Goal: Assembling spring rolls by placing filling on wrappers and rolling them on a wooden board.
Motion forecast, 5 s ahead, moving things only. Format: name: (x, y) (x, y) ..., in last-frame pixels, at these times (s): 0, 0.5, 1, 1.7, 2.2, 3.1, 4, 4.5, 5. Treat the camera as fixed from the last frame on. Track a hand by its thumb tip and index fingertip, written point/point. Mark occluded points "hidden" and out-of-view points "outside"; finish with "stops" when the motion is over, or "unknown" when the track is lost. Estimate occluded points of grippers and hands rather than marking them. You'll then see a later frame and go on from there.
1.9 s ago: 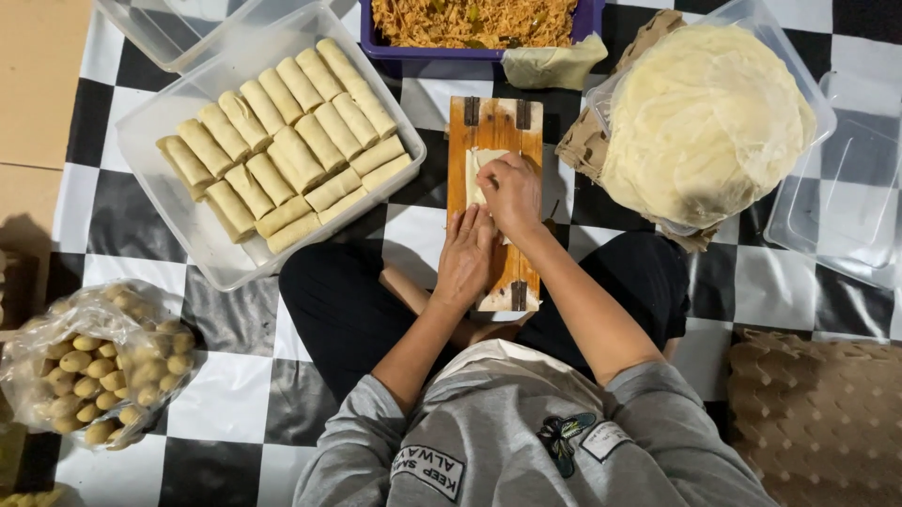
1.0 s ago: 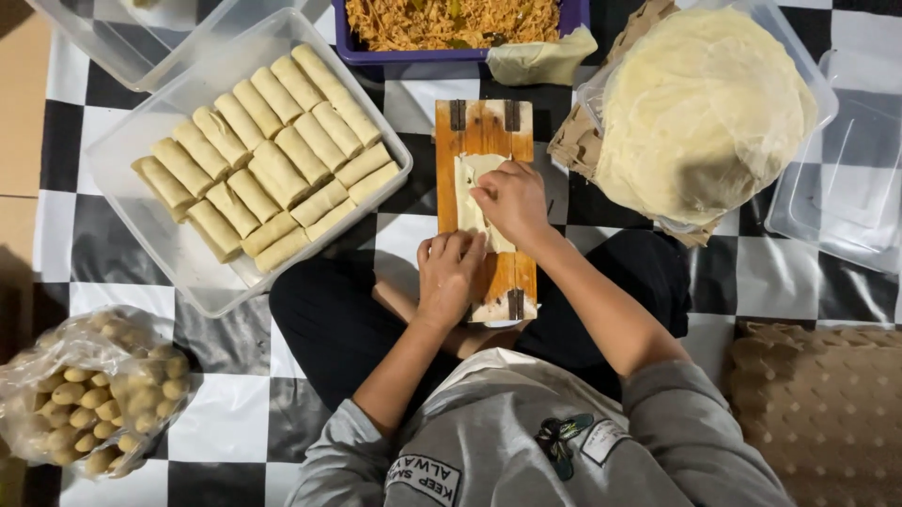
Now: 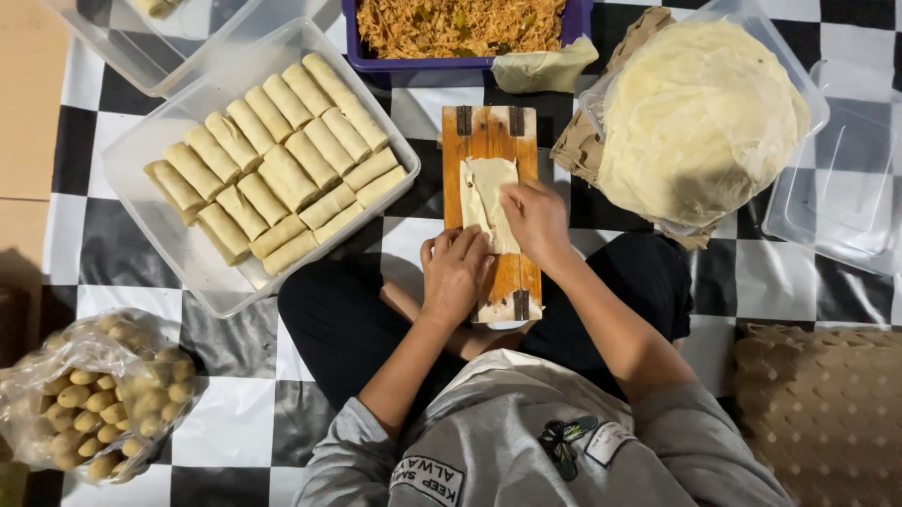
spring roll: (488, 206) (492, 208) (491, 206) (492, 189) (495, 169) (486, 195) (483, 257) (463, 235) (261, 185)
left hand: (494, 256)/(487, 236) (485, 250)/(485, 239) (487, 255)/(489, 225) (481, 215)/(482, 188) (483, 196)/(477, 163) (466, 193)/(471, 188) (469, 277)/(472, 243) (452, 238)/(445, 232) (270, 192)/(256, 195)
right hand: (503, 201)/(502, 196) (506, 252)/(503, 242) (496, 252)/(500, 226) (505, 215)/(512, 192) (494, 190)/(504, 163) (507, 194)/(497, 188) (483, 270)/(481, 243) (462, 261)/(464, 219) (442, 284)/(446, 237)

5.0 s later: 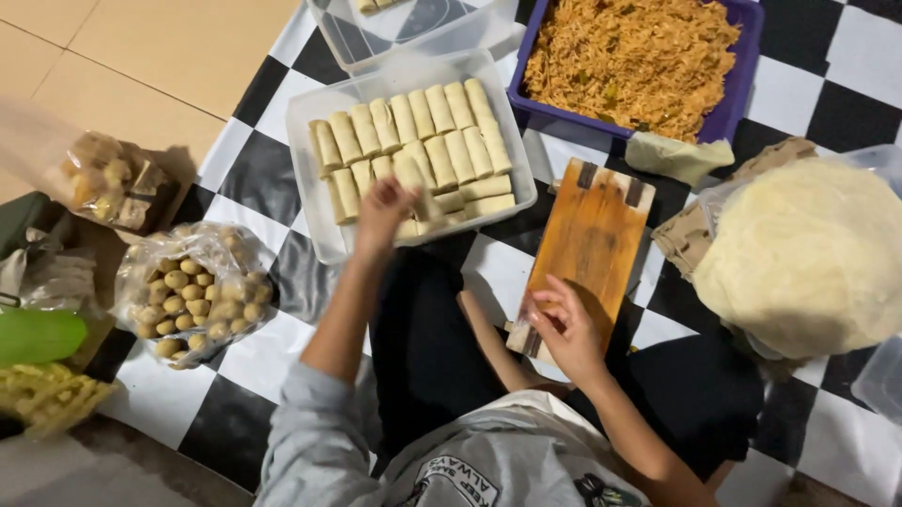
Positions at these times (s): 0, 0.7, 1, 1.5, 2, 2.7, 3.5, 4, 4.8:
spring roll: (411, 180) hidden hidden hidden hidden hidden hidden (411, 233) (411, 233)
round spring roll wrapper: hidden hidden hidden (766, 240) (772, 247) (764, 251) (822, 246) (822, 259) (637, 326)
left hand: (417, 188)/(403, 187) (391, 180)/(384, 189) (439, 183)/(433, 160) (503, 246)/(514, 228) (497, 247)/(512, 231) (497, 247)/(509, 233) (712, 250)/(726, 236) (827, 214)/(854, 196) (653, 260)/(642, 274)
right hand: (531, 318)/(550, 277) (542, 321)/(552, 293) (735, 321)/(735, 319) (901, 278)/(894, 273) outside (887, 259)/(896, 271) outside outside (708, 307)/(701, 312)

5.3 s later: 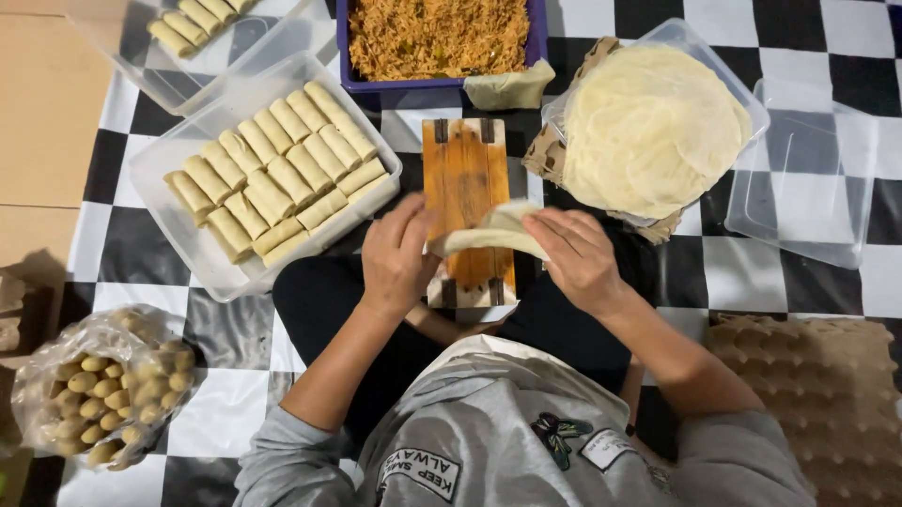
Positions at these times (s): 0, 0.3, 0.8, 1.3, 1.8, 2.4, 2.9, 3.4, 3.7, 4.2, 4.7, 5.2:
round spring roll wrapper: (490, 234) (482, 253) (463, 143) (463, 197) (468, 235) (464, 236) (463, 231) (465, 231) (467, 235) (465, 235) (476, 237) (473, 231)
portion of shredded orange filling: hidden hidden hidden hidden hidden hidden hidden (409, 52) (431, 47) (461, 44) (465, 239) (474, 258)
left hand: (437, 227)/(438, 209) (436, 249)/(447, 252) (420, 172)/(444, 148) (448, 249)/(449, 211) (457, 298)/(445, 250) (437, 271)/(433, 248) (434, 265)/(432, 249) (434, 267)/(432, 252) (437, 271)/(432, 255) (438, 268)/(430, 251) (430, 269)/(428, 256) (467, 267)/(465, 252)
right hand: (533, 236)/(519, 218) (528, 243)/(516, 233) (514, 163)/(503, 153) (508, 229)/(498, 211) (522, 201)/(519, 183) (467, 73)/(463, 74) (411, 97)/(407, 76) (412, 58)/(406, 59) (429, 55)/(424, 44) (459, 52)/(460, 45) (474, 246)/(460, 230) (474, 261)/(471, 250)

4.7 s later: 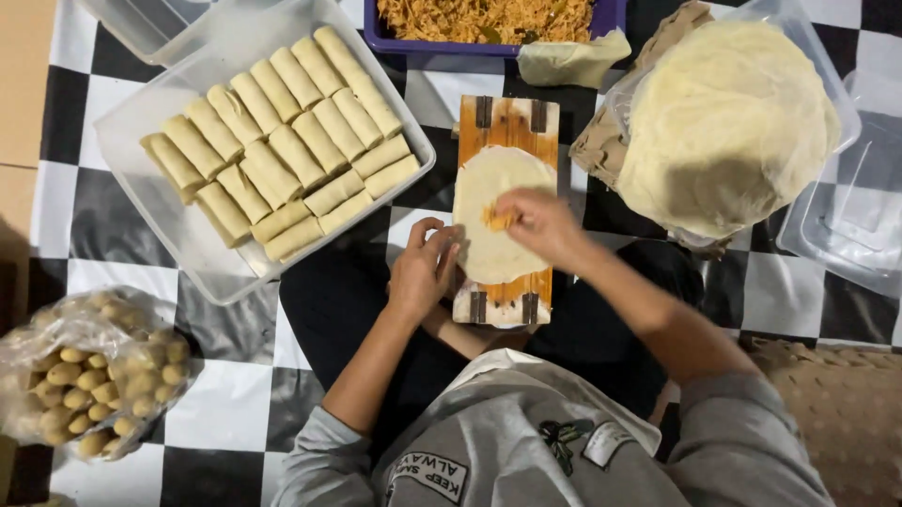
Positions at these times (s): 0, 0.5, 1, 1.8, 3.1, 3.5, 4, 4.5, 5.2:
portion of shredded orange filling: (496, 217) (504, 238) (506, 243) (504, 249) (498, 239) (495, 245) (495, 245) (495, 245) (482, 235)
left hand: (456, 250)/(453, 234) (498, 252)/(497, 234) (495, 253)/(481, 243) (490, 276)/(494, 246) (492, 275)/(495, 270) (500, 286)/(499, 269) (481, 277)/(484, 261) stops
right hand: (508, 228)/(496, 211) (507, 246)/(505, 235) (527, 247)/(517, 241) (518, 259)/(518, 248) (522, 248)/(528, 248) (579, 84)/(574, 80) (578, 10)/(572, 18) (574, 11)/(575, 8) (490, 251)/(489, 249)

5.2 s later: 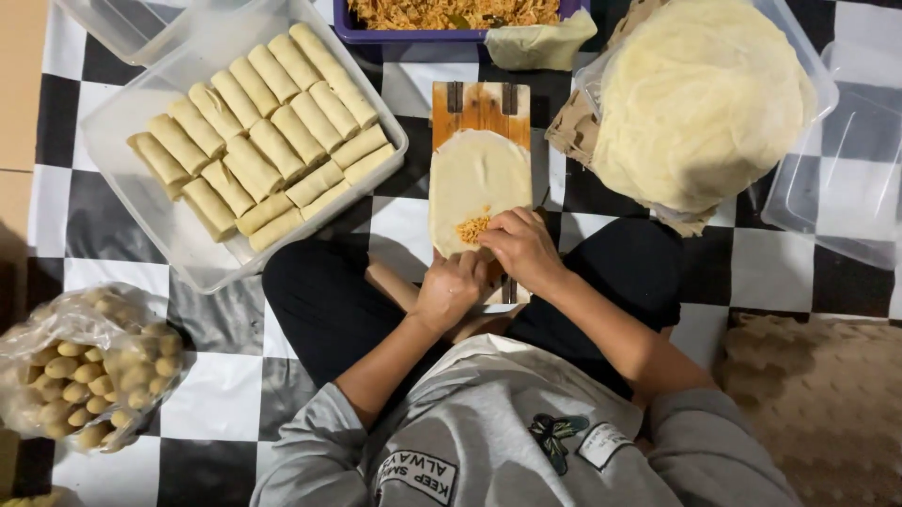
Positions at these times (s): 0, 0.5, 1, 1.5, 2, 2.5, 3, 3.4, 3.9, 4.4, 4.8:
round spring roll wrapper: (481, 193) (485, 188) (482, 178) (482, 177) (479, 184) (473, 170) (471, 174) (484, 179) (485, 197) (489, 193) (485, 187)
portion of shredded orange filling: (475, 227) (485, 225) hidden hidden hidden hidden hidden hidden (492, 238) (488, 232) (488, 222)
left hand: (476, 264)/(479, 255) (486, 257)/(473, 239) (471, 218)/(466, 211) (486, 244)/(500, 210) (493, 239)/(491, 215) (467, 218)/(473, 191) (468, 223)/(470, 211) (485, 243)/(484, 240) (478, 246)/(480, 240) (481, 253)/(485, 246) (479, 229)/(483, 221)
right hand: (480, 241)/(479, 240) (499, 235)/(500, 232) (496, 219)/(500, 207) (501, 211)/(503, 195) (534, 133)/(535, 126) outside outside (491, 221)/(486, 211) (505, 243)/(506, 241) (500, 256)/(502, 246) (509, 224)/(506, 227)

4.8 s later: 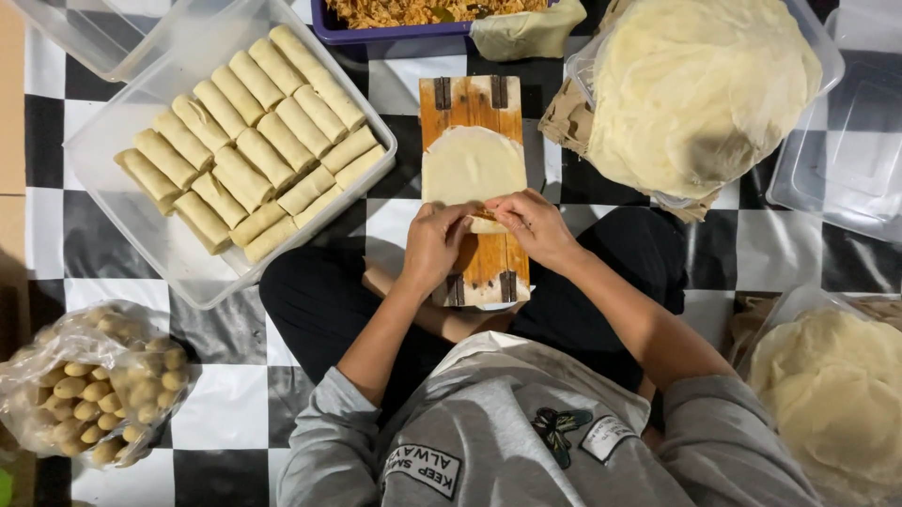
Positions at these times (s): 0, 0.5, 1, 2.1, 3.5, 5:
round spring roll wrapper: (474, 177) (473, 179) (473, 172) (465, 172) (441, 176) (458, 174)
left hand: (470, 220)/(474, 212) (470, 222)/(465, 208) (459, 206)/(465, 188) (490, 231)/(496, 205) (414, 219)/(407, 219) (474, 220)/(457, 185)
right hand: (500, 214)/(497, 217) (497, 215)/(496, 216) (493, 211)/(498, 198) (494, 268)/(512, 234) (425, 228)/(431, 229) (495, 178)/(499, 173)

